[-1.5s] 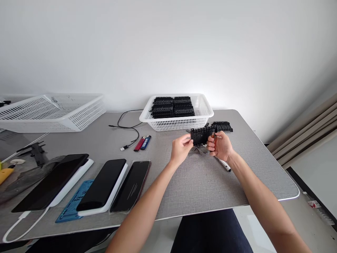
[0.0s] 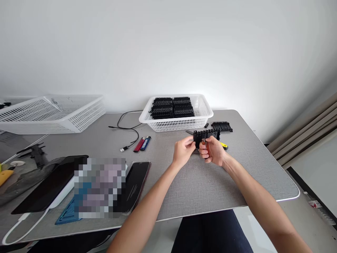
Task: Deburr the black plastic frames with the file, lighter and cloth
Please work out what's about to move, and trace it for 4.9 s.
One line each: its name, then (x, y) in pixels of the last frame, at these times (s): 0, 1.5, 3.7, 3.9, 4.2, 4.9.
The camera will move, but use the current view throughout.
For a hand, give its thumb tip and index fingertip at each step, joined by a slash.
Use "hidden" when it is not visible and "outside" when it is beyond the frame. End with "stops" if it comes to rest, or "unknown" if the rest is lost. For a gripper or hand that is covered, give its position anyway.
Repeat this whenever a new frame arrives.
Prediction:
black plastic frame: (206, 136) (205, 141) (204, 144) stops
orange lighter: (206, 146) (223, 133) (219, 137) stops
right hand: (205, 141)/(205, 147) (214, 128)/(221, 137) (208, 135)/(212, 140) stops

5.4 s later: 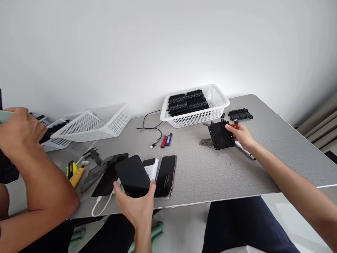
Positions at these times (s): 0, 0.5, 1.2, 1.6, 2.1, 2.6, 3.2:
smartphone with pink lock screen: (133, 176) (128, 189) (148, 186) (149, 187) (149, 188) (136, 181) (143, 176)
left hand: (154, 179)/(115, 181) (141, 184)/(134, 184) (138, 191)/(136, 178) (139, 191)/(139, 178) (140, 192)/(139, 180) (143, 167)/(141, 168) (153, 167)/(139, 177)

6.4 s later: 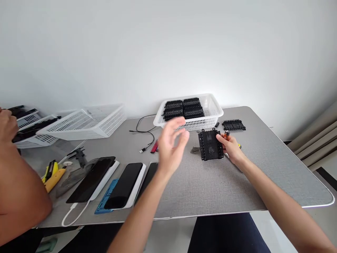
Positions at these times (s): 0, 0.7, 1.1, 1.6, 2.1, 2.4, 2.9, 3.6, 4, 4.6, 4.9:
black plastic frame: (211, 145) (209, 143) (210, 141) (211, 141) (205, 140) (199, 138) (209, 139) (211, 138) (216, 140) (212, 139) (210, 139)
orange lighter: (227, 138) (227, 136) (214, 148) (215, 148) (217, 145) (224, 139) (231, 136) (212, 154) (209, 154) (217, 149) (224, 145)
right hand: (217, 136)/(218, 140) (225, 132)/(223, 138) (211, 143)/(213, 150) (212, 143)/(214, 148) (214, 137)/(216, 145) (212, 139)/(217, 138) (220, 133)/(220, 136) (208, 144)/(209, 153) (207, 149)/(209, 156) (215, 143)/(216, 149) (222, 139)/(223, 145)

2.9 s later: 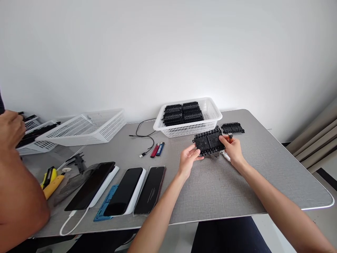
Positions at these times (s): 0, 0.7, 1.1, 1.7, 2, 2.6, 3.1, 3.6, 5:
black plastic frame: (209, 142) (211, 141) (215, 143) (212, 142) (210, 142) (205, 139) (210, 141) (208, 141) (212, 142)
orange lighter: (230, 139) (212, 157) (209, 157) (217, 152) (223, 148) (229, 144) (232, 138) (230, 139) (212, 159)
left hand: (201, 150)/(201, 144) (204, 151)/(204, 145) (205, 154)/(208, 147) (204, 152)/(204, 146) (203, 151)/(202, 145) (197, 149)/(197, 144) (194, 145)/(199, 142) (200, 149)/(198, 144) (202, 152)/(200, 144)
right hand: (219, 136)/(219, 139) (208, 148)/(210, 157) (207, 153)/(209, 159) (215, 146)/(216, 152) (221, 142)/(223, 148) (227, 130)/(229, 141) (220, 139)/(231, 141) (218, 140)/(228, 143) (208, 154)/(210, 160)

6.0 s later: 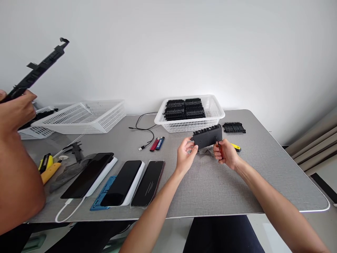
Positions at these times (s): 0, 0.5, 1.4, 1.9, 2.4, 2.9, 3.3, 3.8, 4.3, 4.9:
black plastic frame: (207, 136) (206, 136) (208, 139) (192, 133) (190, 133) (191, 134) (190, 133) (197, 138) (208, 145) (203, 142)
orange lighter: (221, 150) (220, 149) (232, 139) (221, 130) (205, 142) (209, 145) (209, 145) (209, 145) hidden hidden
metal file with yellow-black handle: hidden hidden hidden (221, 142) (221, 142) (221, 142) (231, 136) (213, 125) (229, 127) (217, 135)
left hand: (199, 145)/(195, 139) (197, 145)/(193, 139) (188, 141)/(189, 132) (187, 140)/(184, 139) (182, 139)/(179, 137) (184, 139)/(182, 137) (181, 139)/(179, 138) (190, 142)/(186, 142) (200, 145)/(198, 141) (198, 145)/(193, 142)
right hand: (217, 143)/(219, 149) (218, 139)/(218, 149) (219, 138)/(222, 141) (216, 137)/(216, 135) (205, 144)/(204, 144) (225, 147)/(226, 142) (241, 141)/(239, 144) (218, 135)/(219, 141) (219, 139)/(222, 143) (223, 137)/(228, 148)

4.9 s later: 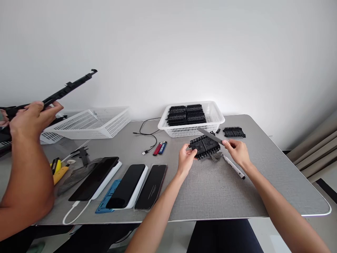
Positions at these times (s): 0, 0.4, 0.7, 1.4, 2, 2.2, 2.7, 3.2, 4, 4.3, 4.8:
metal file with yellow-black handle: (216, 138) (208, 149) (213, 144) (214, 144) (213, 145) (210, 147) (213, 143) (220, 140) (222, 138) (220, 140) (222, 137)
right hand: (223, 141)/(228, 151) (215, 150)/(227, 157) (219, 146)/(231, 154) (220, 146)/(232, 154) (219, 146)/(231, 154) (215, 148)/(227, 156) (221, 145)/(232, 154) (225, 143)/(238, 152) stops

